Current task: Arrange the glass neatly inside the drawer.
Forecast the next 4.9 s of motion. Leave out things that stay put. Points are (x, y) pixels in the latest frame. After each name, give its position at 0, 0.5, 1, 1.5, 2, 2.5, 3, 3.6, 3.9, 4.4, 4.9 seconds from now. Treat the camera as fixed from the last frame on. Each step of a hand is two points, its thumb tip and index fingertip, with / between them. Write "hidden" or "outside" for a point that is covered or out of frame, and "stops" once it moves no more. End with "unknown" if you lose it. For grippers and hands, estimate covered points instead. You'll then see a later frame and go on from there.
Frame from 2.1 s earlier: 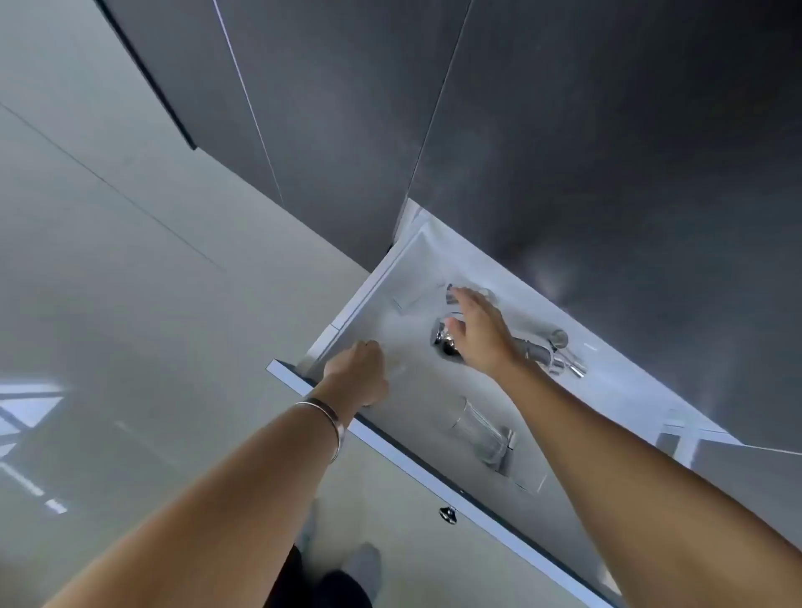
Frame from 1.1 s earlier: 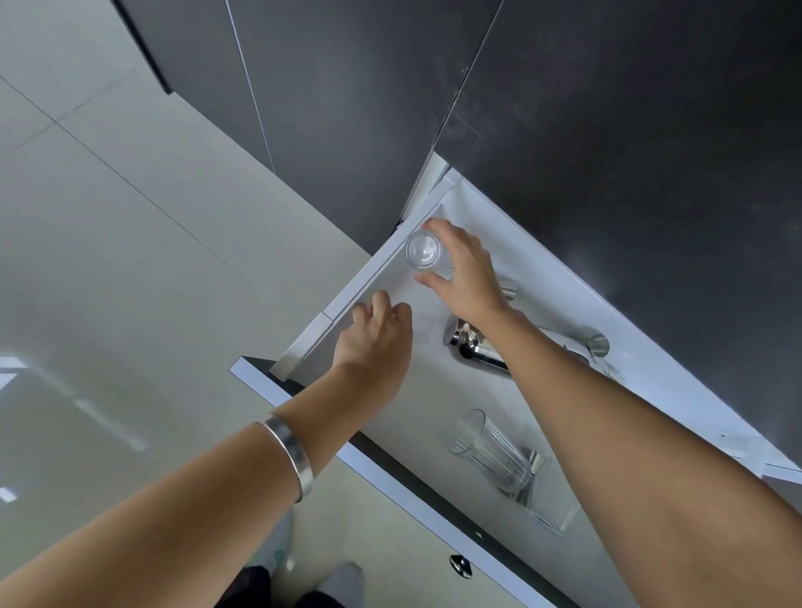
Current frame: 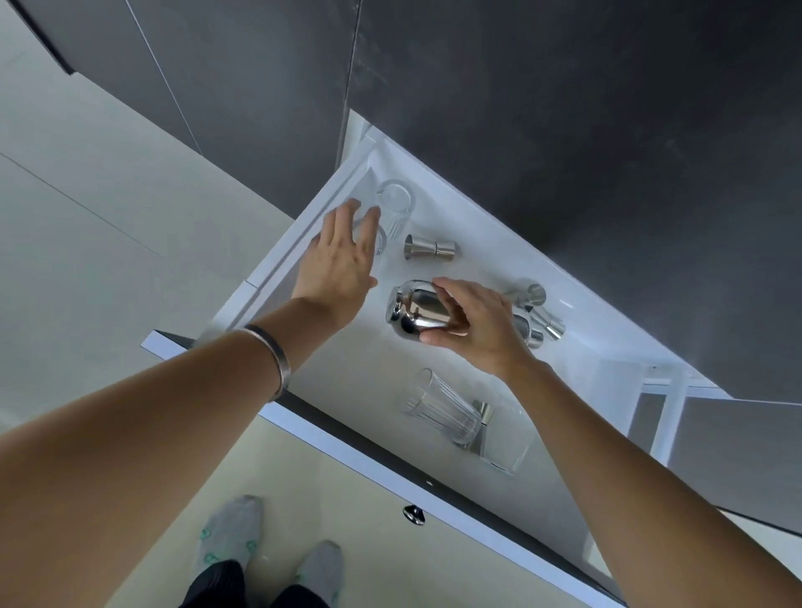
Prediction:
ribbed clear glass: (444, 406) (453, 420) (424, 403) (398, 351) (333, 313) (325, 323) (305, 330) (300, 331) stops
ribbed clear glass with label: (506, 441) (506, 441) (506, 441) (517, 428) (431, 353) (400, 324) (352, 292) (334, 280) stops
steel jigger: (479, 426) (479, 426) (479, 426) (479, 426) (479, 426) (479, 426) (479, 426) (479, 426) (479, 426) (479, 426) (455, 361)
steel cocktail shaker: (457, 317) (519, 360) (542, 354) stops
left hand: (371, 277)/(369, 213) (444, 422)/(466, 376) (409, 427)/(415, 377) (397, 390)/(391, 347) (332, 359)/(327, 306) (331, 358)/(343, 296) (288, 342)/(312, 307) (276, 342)/(312, 322) (275, 344)/(308, 326) (337, 363)/(347, 341) (364, 346)/(389, 306)
right hand: (422, 337)/(436, 285) (489, 370)/(508, 322) (519, 416)/(547, 397) (494, 446)/(531, 419) (426, 381)/(444, 335) (391, 341)/(397, 298) (349, 315)/(358, 280) (337, 302)/(340, 264) (333, 299)/(344, 261) (433, 328)/(428, 316) (463, 302)/(456, 293)

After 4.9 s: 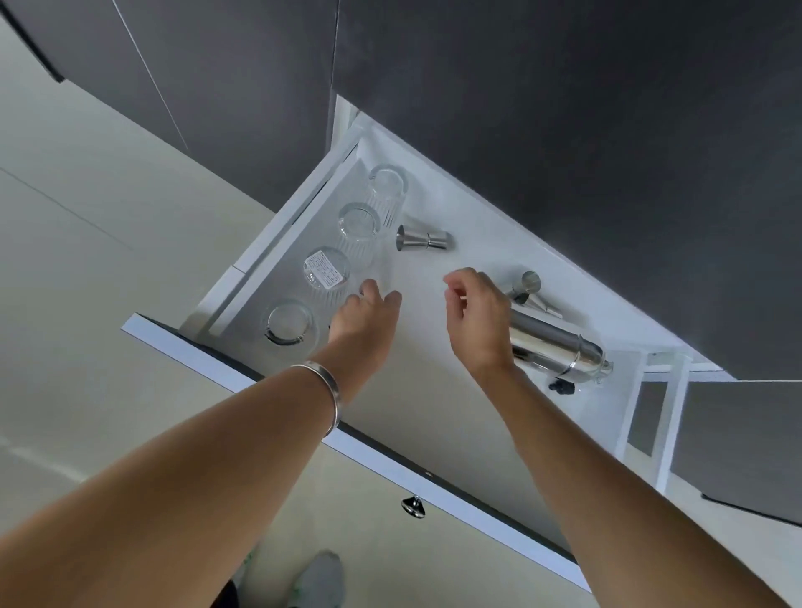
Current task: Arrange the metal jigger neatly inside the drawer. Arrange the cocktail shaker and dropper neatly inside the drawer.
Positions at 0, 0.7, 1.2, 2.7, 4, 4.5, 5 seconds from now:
steel jigger: (422, 239) (453, 245) (454, 261) stops
steel jigger: (384, 276) (414, 270) (436, 243) stops
steel jigger: (525, 286) (525, 286) hidden (469, 307) (406, 267) stops
steel jigger: (544, 306) (544, 306) hidden (522, 311) (440, 293) stops
steel cocktail shaker: (545, 342) (545, 342) (545, 342) (545, 342) (547, 367) (542, 371) (548, 384)
clear dropper bottle with black cap: (563, 386) (563, 386) (563, 386) (563, 386) (563, 386) (541, 417) (471, 419)
clear dropper bottle with black cap: (546, 434) (546, 434) (546, 434) (546, 434) (546, 434) (530, 469) (447, 467)
left hand: (357, 338)/(382, 298) (411, 283)/(420, 270) (416, 259)/(420, 229) (478, 315)/(469, 300) (526, 384)/(541, 336) (523, 391)/(523, 330) (504, 383)/(534, 337)
right hand: (457, 290)/(449, 282) (438, 261)/(445, 253) (468, 273)/(469, 245) (529, 335)/(527, 319) (597, 406)/(610, 383) (508, 452)/(529, 425) (485, 435)/(482, 414)

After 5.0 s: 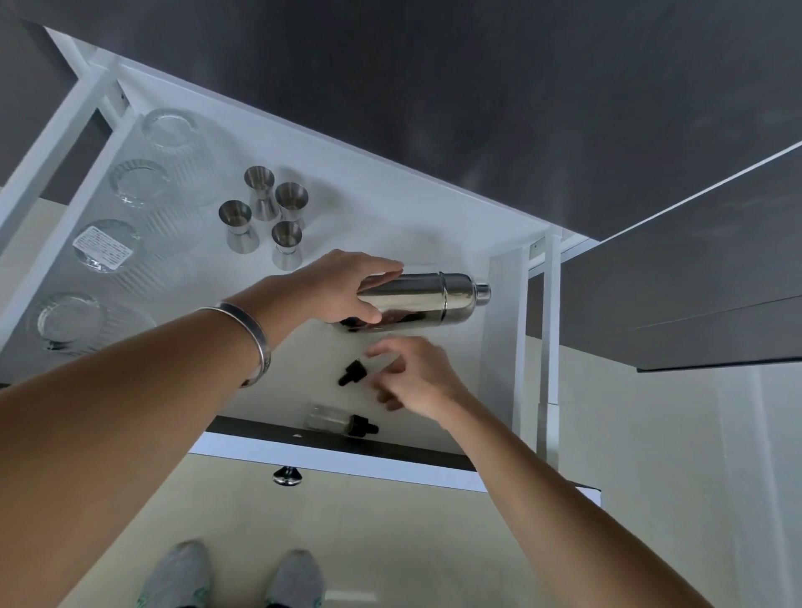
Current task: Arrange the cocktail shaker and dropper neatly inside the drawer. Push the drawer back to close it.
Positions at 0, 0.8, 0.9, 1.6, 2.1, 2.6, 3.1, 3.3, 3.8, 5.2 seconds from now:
steel cocktail shaker: (409, 300) (452, 321) (461, 332) (476, 358) (415, 336) stops
clear dropper bottle with black cap: (367, 366) (351, 332) (351, 332) (351, 332) (386, 313) (277, 287) (249, 276) (249, 272) (249, 272) hidden
clear dropper bottle with black cap: (341, 422) (341, 422) (341, 422) (341, 422) (339, 388) (228, 270) (236, 271) (205, 255) (205, 255) hidden
white drawer with dark front: (286, 293) (286, 293) (286, 293) (286, 293) (286, 293) (286, 293) (286, 293) (286, 293) (300, 306) (354, 196)
left hand: (378, 316)/(400, 261) (427, 336)/(443, 297) (431, 345)/(453, 307) (434, 363)/(452, 328) (319, 384)/(336, 367) (245, 298)/(237, 272) (234, 296)/(227, 258) (200, 311)/(192, 246) (81, 438)/(70, 413) (260, 166)/(223, 160)
right hand: (374, 376)/(367, 356) (439, 323)/(486, 277) (448, 334)/(488, 290) (470, 359)/(489, 324) (390, 319)/(397, 307) (275, 301)/(283, 286) (265, 305)/(280, 274) (310, 338)/(323, 314) (380, 480)/(458, 505) (406, 230)/(429, 248)

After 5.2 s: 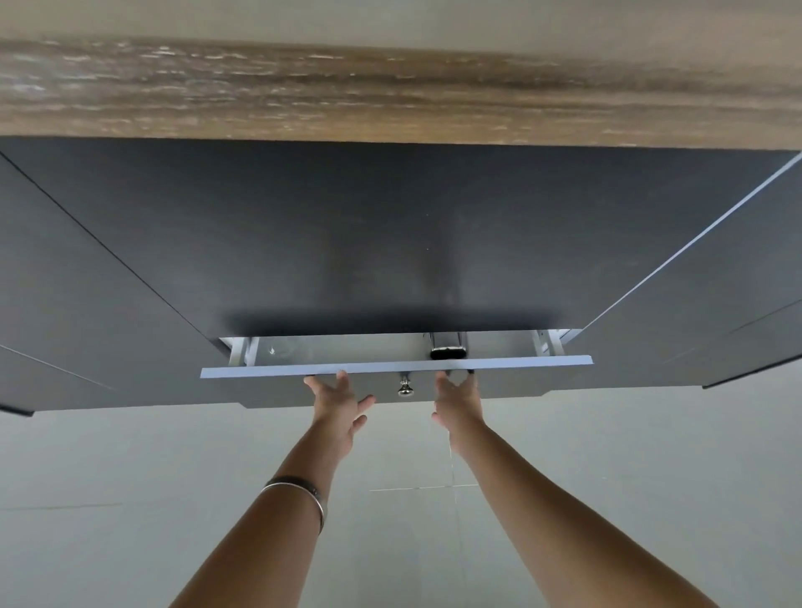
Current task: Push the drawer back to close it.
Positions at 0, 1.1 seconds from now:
left hand: (343, 372)/(318, 370) (362, 368)/(332, 335)
right hand: (441, 374)/(460, 374) (420, 366)/(458, 334)

